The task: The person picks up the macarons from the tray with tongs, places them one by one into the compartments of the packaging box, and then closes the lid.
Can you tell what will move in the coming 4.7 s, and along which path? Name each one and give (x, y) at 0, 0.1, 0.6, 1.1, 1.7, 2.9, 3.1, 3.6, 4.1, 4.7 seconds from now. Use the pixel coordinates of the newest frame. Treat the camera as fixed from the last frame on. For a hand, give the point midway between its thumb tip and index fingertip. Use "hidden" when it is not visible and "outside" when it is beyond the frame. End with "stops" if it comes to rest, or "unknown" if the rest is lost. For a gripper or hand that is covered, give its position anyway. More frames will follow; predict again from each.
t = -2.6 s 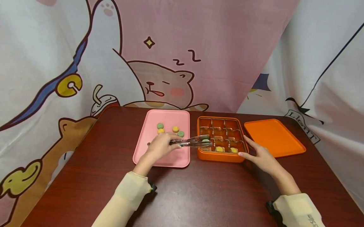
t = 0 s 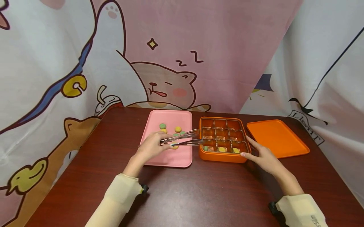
metal tongs: (173, 141) (172, 141) (164, 143) (158, 146) (155, 147) (154, 149) (154, 149) (154, 149) (155, 148) (158, 143)
yellow macaron: (175, 147) (175, 147) (175, 147) (175, 147) (175, 147) (175, 147) (174, 144) (175, 144) (175, 143) (180, 136)
left hand: (177, 143) (176, 143) (168, 146) (161, 148) (157, 149) (156, 151) (156, 151) (156, 151) (156, 150) (161, 145)

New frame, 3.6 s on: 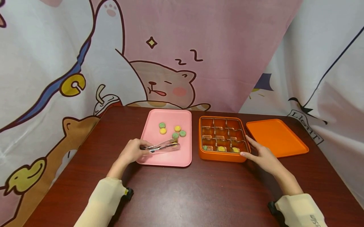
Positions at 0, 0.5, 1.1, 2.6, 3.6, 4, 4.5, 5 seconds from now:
metal tongs: (154, 148) (154, 148) (158, 142) (190, 134) (210, 132) stops
yellow macaron: (174, 143) (174, 142) (180, 135) (213, 132) (232, 131) (234, 132) (234, 135) (233, 138)
left hand: (155, 151) (155, 150) (160, 145) (193, 138) (212, 134) stops

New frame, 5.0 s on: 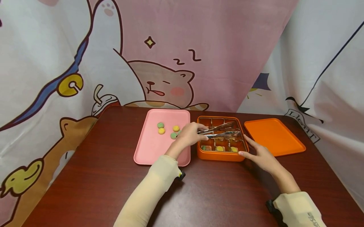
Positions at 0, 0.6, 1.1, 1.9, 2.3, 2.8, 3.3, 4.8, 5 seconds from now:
metal tongs: (210, 132) (203, 131) (188, 129) (173, 131) (168, 131) (164, 133) (160, 135) (156, 138) (156, 138)
left hand: (213, 134) (205, 133) (192, 131) (178, 133) (173, 133) (168, 134) (163, 136) (158, 140) (158, 140)

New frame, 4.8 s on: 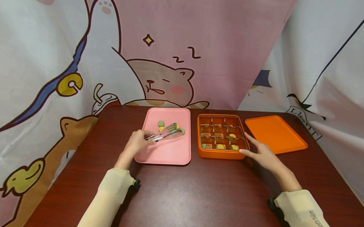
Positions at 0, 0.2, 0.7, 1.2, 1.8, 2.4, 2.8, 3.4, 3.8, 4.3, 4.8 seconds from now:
metal tongs: (156, 137) (156, 137) (155, 138) (154, 138) (156, 136) (160, 134) (165, 132) (176, 130) (183, 129) (191, 128) (197, 130)
green macaron: (173, 132) (174, 132) (174, 132) (173, 131) (175, 129) (180, 127) (185, 125) (197, 124) (205, 123) (213, 124) (218, 126)
left hand: (159, 139) (158, 139) (157, 140) (156, 140) (158, 138) (162, 136) (168, 134) (180, 132) (188, 131) (194, 131) (200, 132)

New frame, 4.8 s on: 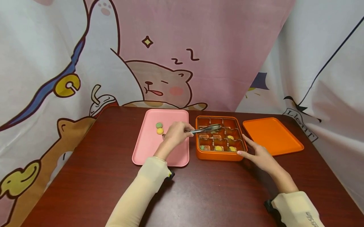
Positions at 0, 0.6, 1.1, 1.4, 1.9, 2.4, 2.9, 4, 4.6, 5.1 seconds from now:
metal tongs: (195, 131) (197, 132) (195, 131) (192, 130) (184, 130) (174, 130) (167, 132) (163, 137) stops
green macaron: (216, 127) (217, 137) stops
left hand: (198, 133) (200, 134) (197, 133) (194, 133) (187, 132) (178, 132) (171, 134) (166, 138) stops

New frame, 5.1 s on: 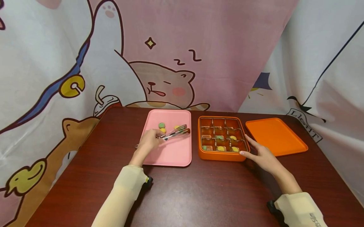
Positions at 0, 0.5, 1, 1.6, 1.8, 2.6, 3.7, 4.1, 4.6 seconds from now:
metal tongs: (165, 136) (168, 133) (171, 131) (175, 131) (177, 131) (182, 133) (182, 131) (176, 130) (169, 129)
green macaron: (183, 129) (187, 126) (190, 125) (195, 124) (197, 124) (203, 127) (206, 137) stops
left hand: (168, 138) (171, 135) (174, 133) (179, 132) (182, 132) (187, 135) (186, 133) (181, 132) (174, 131)

